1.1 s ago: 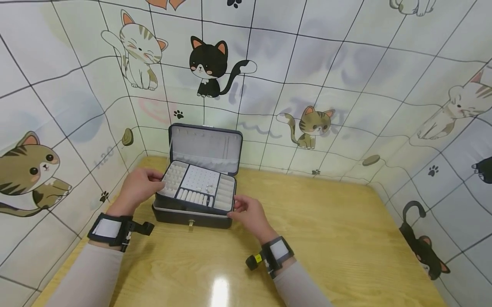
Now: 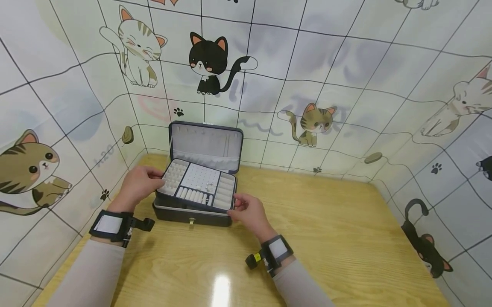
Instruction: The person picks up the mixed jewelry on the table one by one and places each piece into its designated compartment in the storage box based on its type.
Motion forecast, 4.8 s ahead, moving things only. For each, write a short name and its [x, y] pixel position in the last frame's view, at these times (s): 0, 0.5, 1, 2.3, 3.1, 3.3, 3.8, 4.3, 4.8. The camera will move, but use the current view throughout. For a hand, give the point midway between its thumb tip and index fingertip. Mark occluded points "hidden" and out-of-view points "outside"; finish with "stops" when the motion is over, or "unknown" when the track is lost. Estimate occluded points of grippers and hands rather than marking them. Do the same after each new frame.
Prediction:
left hand: [166, 179] [165, 179] [166, 180] [165, 188] [163, 194] [163, 194] [165, 194] stops

